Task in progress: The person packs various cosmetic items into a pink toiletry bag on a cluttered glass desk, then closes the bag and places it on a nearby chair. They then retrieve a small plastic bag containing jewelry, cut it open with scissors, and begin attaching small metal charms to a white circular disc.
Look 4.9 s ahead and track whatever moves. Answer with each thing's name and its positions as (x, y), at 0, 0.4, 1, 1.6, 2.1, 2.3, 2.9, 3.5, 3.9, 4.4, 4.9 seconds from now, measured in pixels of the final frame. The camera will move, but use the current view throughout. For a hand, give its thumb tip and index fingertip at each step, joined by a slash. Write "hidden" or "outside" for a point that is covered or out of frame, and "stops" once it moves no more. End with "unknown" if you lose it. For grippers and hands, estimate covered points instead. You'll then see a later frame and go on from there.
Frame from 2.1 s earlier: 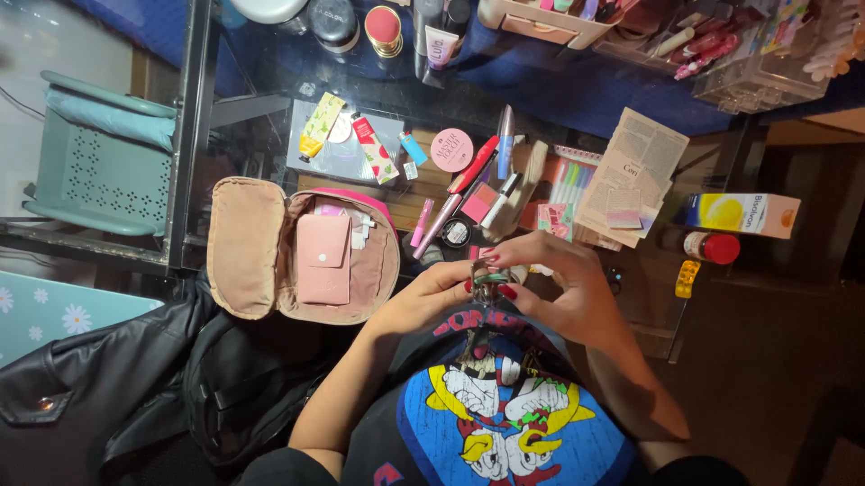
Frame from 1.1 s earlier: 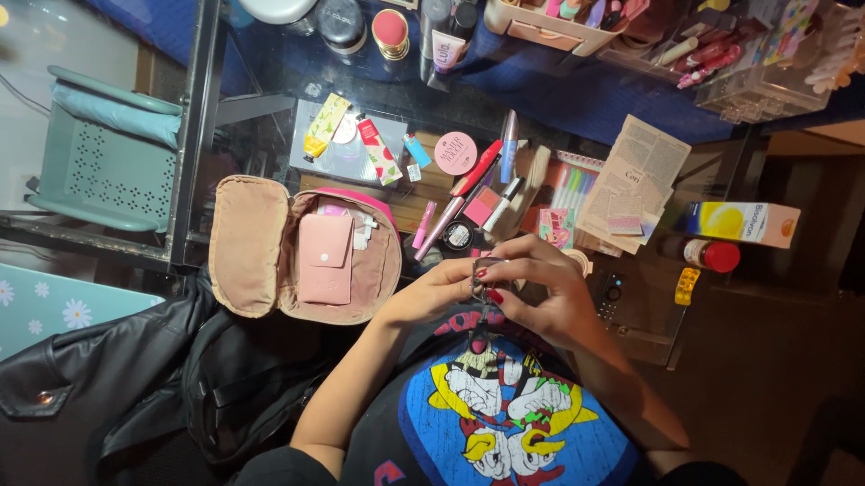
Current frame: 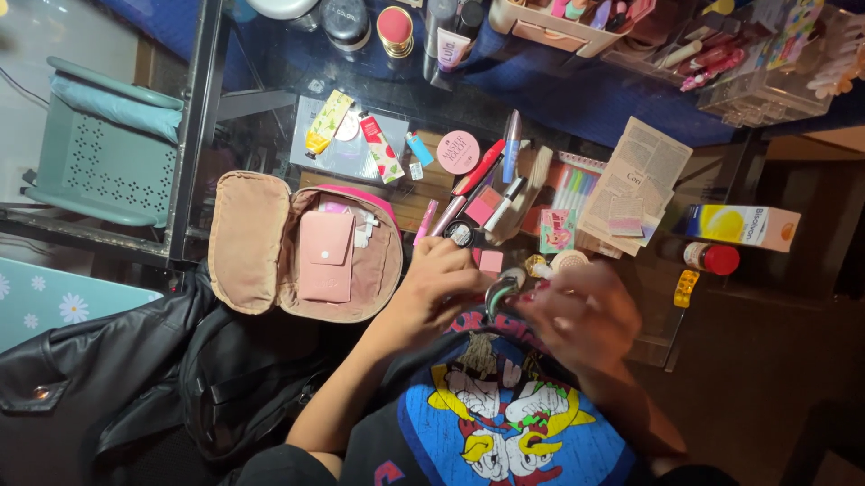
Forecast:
metal eyelash curler: (500, 293) (506, 321) (510, 329) (497, 326) (499, 327) (499, 326) (494, 325) (486, 309) (460, 281) (465, 277) (470, 291)
left hand: (481, 304)/(491, 286) (489, 323)/(498, 308) (493, 333)/(499, 317) (468, 335)/(483, 312) (478, 333)/(489, 313) (476, 333)/(484, 314) (478, 333)/(489, 314) (470, 318)/(484, 302) (454, 280)/(472, 279) (446, 312)/(483, 267) (471, 337)/(485, 300)
right hand: (513, 299)/(539, 299) (523, 334)/(526, 327) (530, 339)/(528, 329) (540, 349)/(554, 340) (528, 358)/(548, 336) (530, 358)/(552, 335) (516, 330)/(522, 319) (508, 335)/(489, 323) (479, 298)/(484, 272) (464, 308)/(481, 233) (466, 307)/(472, 277)

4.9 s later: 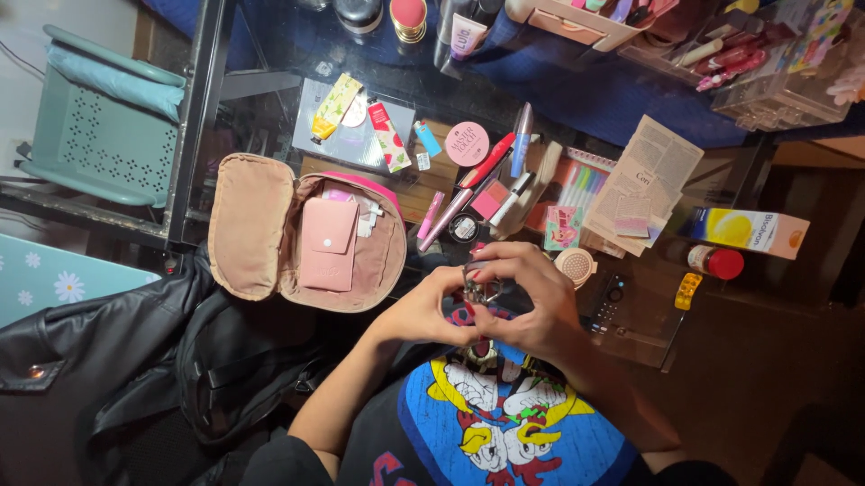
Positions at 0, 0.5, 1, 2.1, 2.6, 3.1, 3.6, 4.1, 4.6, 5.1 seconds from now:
metal eyelash curler: (478, 288) (474, 285) (467, 281) (458, 242) (459, 249) (410, 253) (363, 258) (356, 253) (364, 264) (349, 278)
round pink powder jar: (466, 143) (466, 143) (466, 143) (466, 143) (466, 143) (466, 143) (466, 143) (454, 140) (405, 175) (364, 217)
left hand: (476, 333)/(491, 297) (469, 332)/(482, 309) (472, 326)/(483, 294) (468, 273)/(470, 268) (478, 277)/(475, 237) (426, 271)/(408, 250) (382, 264)/(352, 255) (370, 264)/(348, 256) (365, 261)/(350, 256) (343, 251)/(322, 215)
right hand: (476, 304)/(485, 274) (466, 300)/(472, 273) (455, 297)/(473, 267) (449, 261)/(474, 202) (451, 267)/(481, 209) (435, 261)/(442, 202) (422, 283)/(412, 261) (452, 171)/(456, 122) (397, 207)/(405, 149) (364, 242)/(348, 202)

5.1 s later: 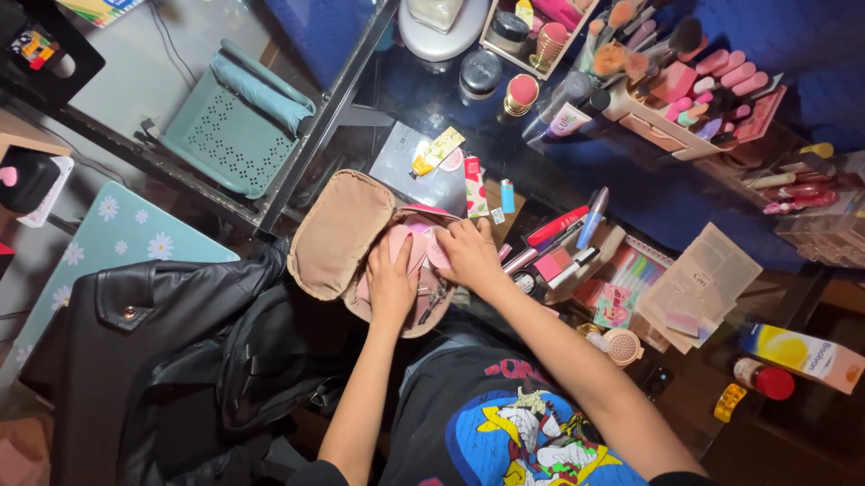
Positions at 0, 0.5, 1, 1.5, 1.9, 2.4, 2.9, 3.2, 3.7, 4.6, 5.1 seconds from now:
metal eyelash curler: (427, 296) (427, 296) (427, 296) (427, 296) (427, 296) (427, 296) (401, 296) (403, 288) (365, 281) (384, 281) (391, 264)
round pink powder jar: (439, 248) (436, 257) (405, 270) (362, 293) (393, 330) (408, 327) (390, 330) (388, 317) (350, 316) (372, 315) (383, 295)
red and pink hand cream tube: (474, 186) (465, 182) (416, 171) (419, 270) (406, 264) (438, 265) (436, 291) (426, 293) (470, 254) stops
yellow hand cream tube: (437, 153) (437, 153) (441, 149) (431, 225) (423, 282) (422, 263) (434, 260) stops
small round pink tin: (451, 159) (451, 159) (451, 159) (451, 159) (451, 159) (451, 159) (451, 159) (451, 159) (448, 189) (432, 303) (432, 303)
pink toiletry bag with beige lining: (404, 271) (404, 271) (404, 271) (404, 271) (404, 271) (404, 271) (404, 271) (404, 271) (404, 271) (418, 258) (433, 260)
left hand: (416, 273)/(410, 236) (427, 280)/(420, 238) (416, 297)/(404, 254) (381, 315)/(360, 279) (405, 362)/(399, 313) (406, 358)/(405, 315) (384, 358)/(388, 315) (383, 339)/(393, 305) (345, 344)/(359, 299) (362, 344)/(375, 299) (368, 321)/(378, 282)
right hand: (439, 270)/(437, 231) (459, 196)/(478, 176) (434, 180)/(432, 162) (438, 254)/(428, 254) (428, 265)/(425, 253) (446, 260)/(446, 254) (439, 285)/(440, 284) (431, 283)/(429, 281) (440, 201)/(436, 177) (469, 298)/(464, 295) (530, 281)/(536, 265)

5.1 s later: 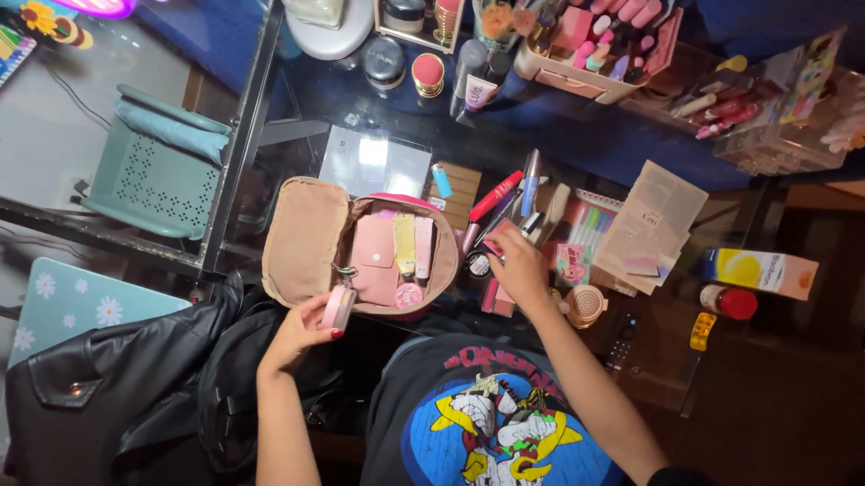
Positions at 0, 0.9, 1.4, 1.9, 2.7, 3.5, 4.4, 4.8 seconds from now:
metal eyelash curler: (346, 275) (335, 276) (342, 279) (346, 274) (348, 269) (350, 263) (394, 267) (401, 261)
round pink powder jar: (338, 309) (332, 314) (342, 315) (344, 311) (343, 307) (344, 300) (374, 303) (379, 297)
slim pink lip balm tube: (469, 238) (412, 287) (385, 305) (378, 307) (384, 298) stops
small round black pot: (478, 265) (478, 265) (478, 265) (478, 265) (478, 265) (445, 283) (409, 301) (409, 301)
white lip gloss tube: (528, 229) (563, 240) stops
left hand: (339, 336)/(343, 295) (326, 346)/(337, 293) (337, 345)/(344, 295) (340, 341)/(346, 291) (338, 337)/(348, 287) (339, 331)/(347, 281) (366, 331)/(384, 287) (372, 324)/(387, 281)
right hand: (491, 256)/(493, 239) (431, 270)/(428, 267) (398, 284)/(394, 284) (393, 295)/(389, 296) (398, 310)/(390, 302) (433, 300)/(424, 268) (534, 289)/(530, 263) (494, 328)/(506, 273)

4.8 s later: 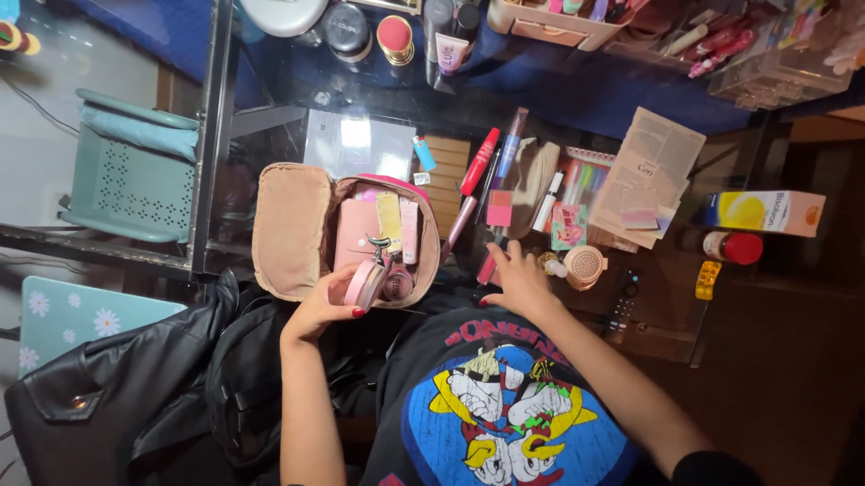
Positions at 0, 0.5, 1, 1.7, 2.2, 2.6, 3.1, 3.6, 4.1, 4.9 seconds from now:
metal eyelash curler: (380, 247) (345, 252) (362, 239) (366, 245) (366, 245) (366, 245) (371, 241) (376, 238) (380, 238) (363, 249)
round pink powder jar: (365, 286) (342, 291) (386, 267) (386, 274) (385, 279) (385, 279) (391, 269) (394, 270) (392, 271) (391, 281)
red lip tint with black cap: (488, 265) (469, 270) (460, 261) (378, 243) (326, 261) (352, 256) (377, 243) (381, 245) (392, 247) (369, 269)
tiny white card: (422, 178) (422, 178) (422, 178) (422, 178) (392, 184) (385, 201) hidden hidden hidden hidden
small green and pink box: (568, 227) (568, 227) (568, 227) (568, 227) (568, 227) (568, 227) (574, 224) (584, 212) (692, 199) hidden
beige newsprint sheets: (646, 175) (646, 175) (646, 175) (646, 175) (646, 175) (646, 175) (646, 175) (653, 168) (659, 181) (639, 193)
left hand: (360, 315)/(371, 269) (340, 321)/(343, 274) (391, 291)/(367, 248) (384, 256)/(378, 249) (337, 268)/(334, 264) (366, 261)/(357, 265) (402, 274)/(371, 257) (410, 282)/(373, 247) (409, 284)/(385, 240) (399, 287)/(370, 258)
right hand: (486, 302)/(491, 245) (476, 293)/(470, 254) (468, 251)/(464, 241) (427, 202)/(419, 189) (390, 189)/(390, 179) (382, 207)/(383, 194) (567, 239)/(589, 216) (574, 227)/(601, 194) (705, 204)/(703, 172) (603, 209)/(618, 181)

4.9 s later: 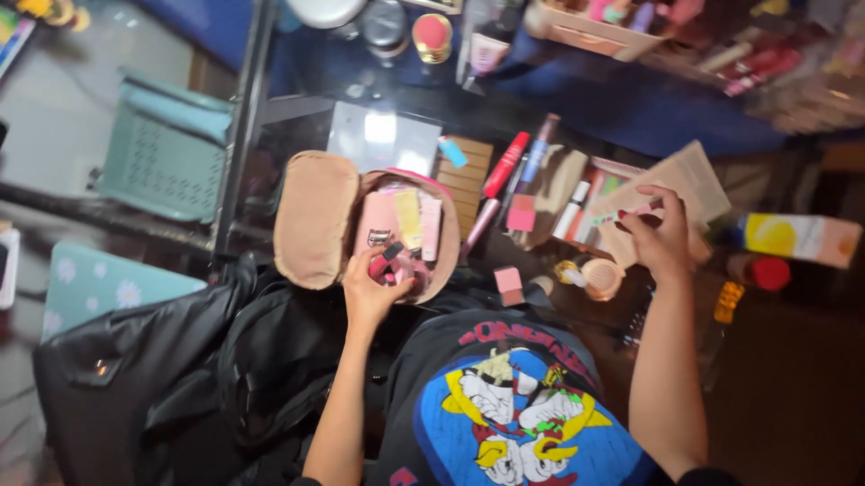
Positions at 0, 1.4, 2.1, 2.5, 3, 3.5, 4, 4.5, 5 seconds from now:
metal eyelash curler: (380, 240) (379, 242) (408, 220) stops
round pink powder jar: (403, 274) (372, 282) (411, 261) (405, 263) (418, 251) (368, 204) stops
red lip tint with black cap: (384, 261) (331, 265) (368, 250) (368, 256) (387, 206) (334, 213) (355, 239) (390, 254) (390, 256)
small pink and mauve palette: (510, 285) hidden hidden hidden hidden hidden hidden hidden (496, 273)
left hand: (411, 281)/(385, 249) (360, 303)/(355, 251) (404, 275)/(377, 249) (395, 279)/(374, 253) (383, 216)/(386, 205) (341, 225)/(328, 213) (347, 255)/(342, 240) (395, 266)/(380, 259) (485, 274)/(481, 259)
right hand: (623, 219)/(642, 192) (373, 248)/(364, 236) (401, 216)/(406, 210) (401, 254)/(388, 235) (424, 273)/(414, 239) (357, 222)/(357, 196) (389, 216)/(384, 194) (476, 262)/(472, 250) (492, 289)/(508, 262)

